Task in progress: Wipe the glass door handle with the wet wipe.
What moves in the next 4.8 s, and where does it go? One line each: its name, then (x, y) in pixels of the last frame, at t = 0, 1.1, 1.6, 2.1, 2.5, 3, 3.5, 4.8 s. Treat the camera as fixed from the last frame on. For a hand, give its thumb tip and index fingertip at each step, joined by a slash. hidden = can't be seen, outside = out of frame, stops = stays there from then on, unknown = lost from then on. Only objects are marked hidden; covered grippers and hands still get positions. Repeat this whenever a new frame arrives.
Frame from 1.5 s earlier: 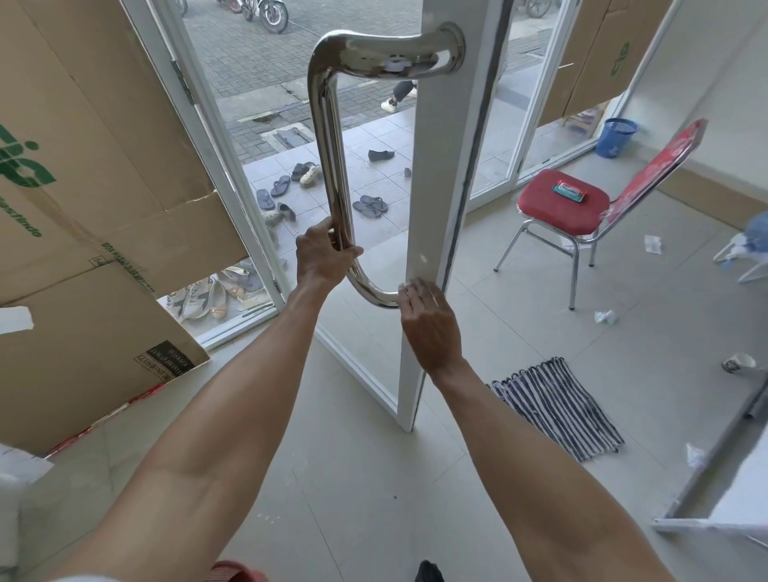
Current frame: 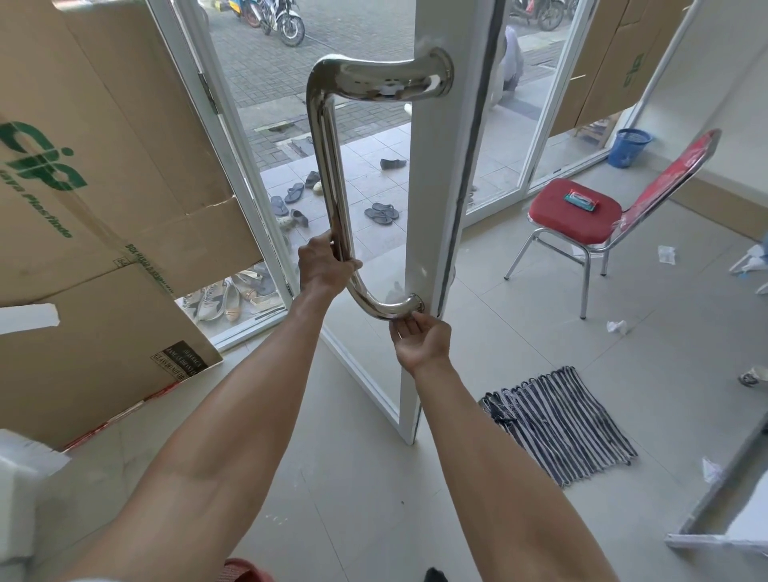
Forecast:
white wet wipe: (402, 305) (412, 296) (411, 295) (358, 288) (360, 280) (343, 244) (361, 281) (345, 250)
left hand: (362, 264)/(350, 250) (363, 266)/(350, 250) (361, 266)/(348, 253) (352, 253)/(345, 241) (347, 250)/(343, 233) (323, 232)/(321, 234) (350, 289)/(354, 283) (348, 250)/(353, 260)
right hand: (406, 320)/(408, 303) (388, 346)/(409, 303) (398, 346)/(408, 306) (357, 341)/(353, 297) (353, 338)/(351, 290) (345, 309)/(336, 256) (354, 320)/(348, 286) (394, 344)/(390, 306)

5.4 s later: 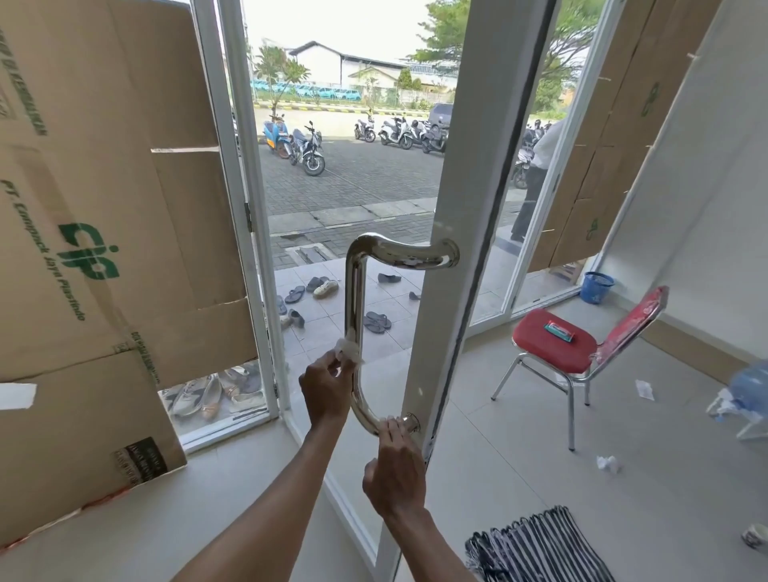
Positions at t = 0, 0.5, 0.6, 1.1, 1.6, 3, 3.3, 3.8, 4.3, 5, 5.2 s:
white wet wipe: (348, 352) (347, 348) (347, 352) (348, 324) (346, 381) (371, 258) (386, 263) (459, 268) (459, 269) (464, 260) (464, 258)
white-framed glass door with chrome handle: (370, 258) (367, 253) (368, 252) (367, 252) (366, 249) (367, 222) stops
left hand: (356, 352)/(349, 356) (353, 344)/(348, 352) (354, 348)/(350, 359) (355, 327)/(343, 314) (352, 384)/(347, 398) (366, 254)/(376, 222) (376, 266)/(400, 238) (437, 290)/(444, 264) (443, 265)/(426, 247) (439, 249)/(447, 235) (439, 245)/(444, 236)
right hand: (379, 462)/(384, 418) (371, 459)/(379, 412) (370, 459)/(379, 410) (366, 457)/(378, 408) (356, 509)/(371, 450) (387, 450)/(392, 431) (405, 406)/(450, 367) (407, 391)/(459, 359) (435, 371)/(453, 365) stops

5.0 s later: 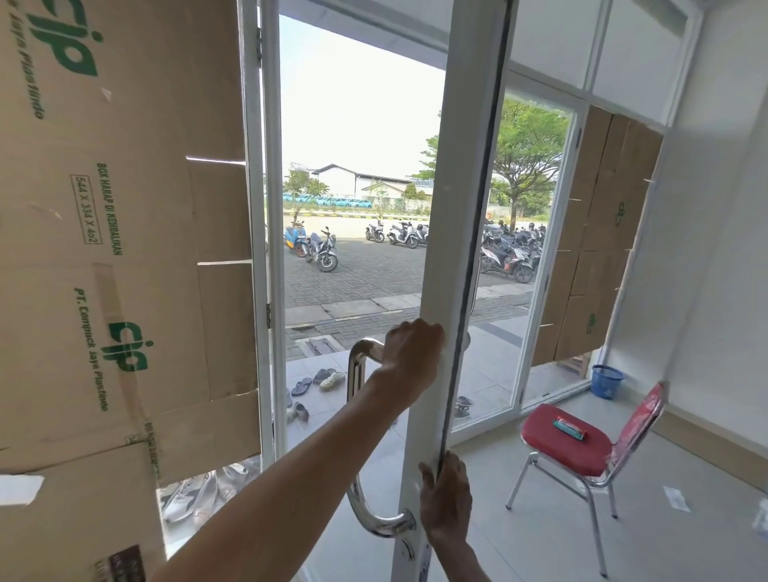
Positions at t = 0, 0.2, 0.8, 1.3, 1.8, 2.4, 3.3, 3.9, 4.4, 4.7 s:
white wet wipe: (442, 360) (441, 358) (442, 356) (435, 357) (428, 358) (415, 359) (395, 360) (355, 371) (351, 429) (349, 449)
left hand: (422, 351)/(428, 341) (421, 349)/(425, 342) (425, 349)/(433, 341) (419, 354)/(429, 345) (410, 358)/(410, 348) (415, 349)/(423, 344) (393, 366)/(394, 340) (366, 388)/(358, 382) (361, 431)/(356, 436) (359, 448)/(350, 456)

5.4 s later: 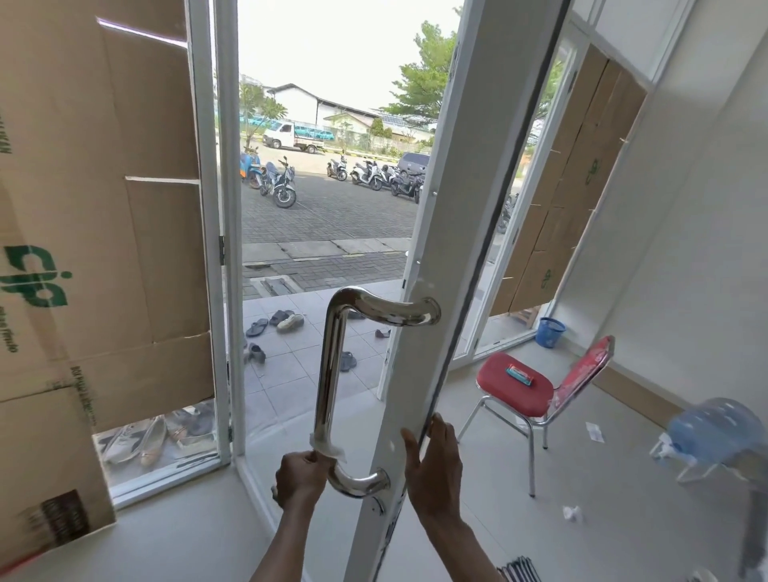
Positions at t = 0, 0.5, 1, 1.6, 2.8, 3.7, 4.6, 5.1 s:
white wet wipe: (326, 449) (338, 479) (361, 496) (357, 472) (317, 485) (295, 363) (366, 328) (360, 330)
white-framed glass door with chrome handle: (342, 280) (344, 281) (340, 280) (331, 283) (330, 283) (325, 283) (324, 276) (324, 276)
left hand: (337, 445)/(331, 474) (367, 471)/(355, 504) (388, 496)/(389, 500) (365, 494)/(360, 495) (318, 505)/(318, 495) (292, 357)/(300, 346) (383, 339)/(385, 305) (373, 347)/(379, 312)
right hand: (405, 432)/(422, 423) (403, 434)/(421, 428) (401, 438)/(418, 429) (387, 449)/(408, 439) (383, 450)/(404, 440) (377, 458)/(401, 445) (371, 461)/(395, 444) (366, 464)/(389, 448)

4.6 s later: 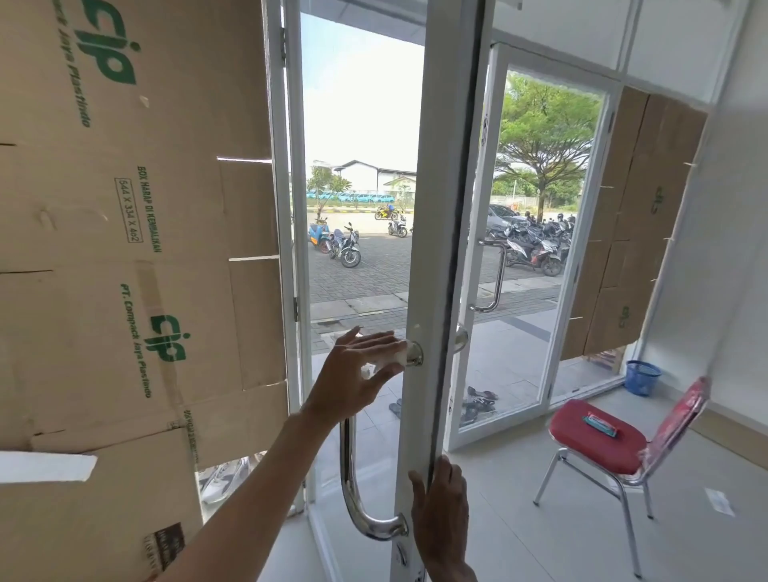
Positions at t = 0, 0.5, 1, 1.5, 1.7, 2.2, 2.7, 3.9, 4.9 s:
white wet wipe: (390, 356) (387, 358) (388, 357) (367, 354) (380, 356) (395, 361) (371, 368) (386, 361) (386, 345)
white-framed glass door with chrome handle: (366, 322) (366, 321) (366, 323) (370, 320) (370, 321) (360, 324) (361, 328) (353, 330) (375, 307)
left hand: (403, 364)/(404, 338) (397, 371)/(400, 344) (391, 366)/(395, 344) (378, 363)/(380, 335) (389, 367)/(390, 339) (405, 372)/(402, 348) (384, 377)/(381, 346) (379, 368)/(368, 344) (375, 354)/(366, 344)
right hand: (409, 477)/(431, 464) (405, 479)/(426, 467) (415, 477)/(435, 469) (420, 474)/(440, 466) (418, 476)/(437, 469) (397, 480)/(418, 471) (383, 499)/(403, 483) (353, 451)/(361, 425) (389, 351)/(394, 355)

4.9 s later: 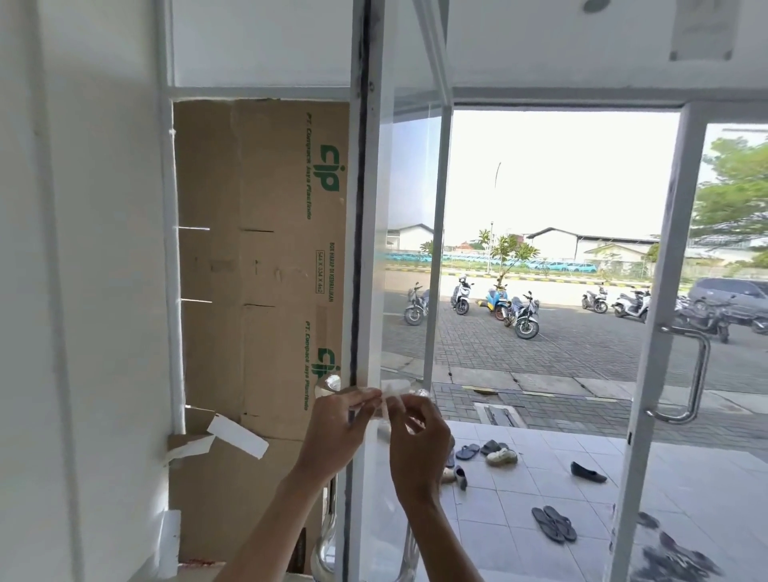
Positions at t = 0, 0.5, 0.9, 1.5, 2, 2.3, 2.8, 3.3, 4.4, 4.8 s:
white wet wipe: (394, 394) (391, 388) (369, 394) (335, 392) (324, 391) (324, 395) (296, 386) (310, 390) (277, 384) (300, 385)
white-framed glass door with chrome handle: (394, 360) (393, 360) (386, 360) (379, 356) (379, 355) (373, 357) (364, 354) (356, 354) (372, 337) (369, 335)
left hand: (381, 398)/(383, 389) (373, 401)/(379, 389) (362, 397)/(365, 386) (333, 369)/(315, 347) (326, 366)/(298, 343) (312, 363)/(286, 344) (300, 357)/(277, 343) (285, 355)/(265, 341) (266, 351)/(257, 343) (263, 353)/(252, 342)
right hand: (393, 398)/(394, 402) (399, 401)/(399, 398) (375, 406)/(370, 402) (344, 407)/(345, 389) (327, 401)/(332, 392) (336, 402)/(336, 387) (302, 398)/(310, 391) (318, 397)/(319, 384) (283, 390)/(284, 378) (301, 391)/(304, 380)

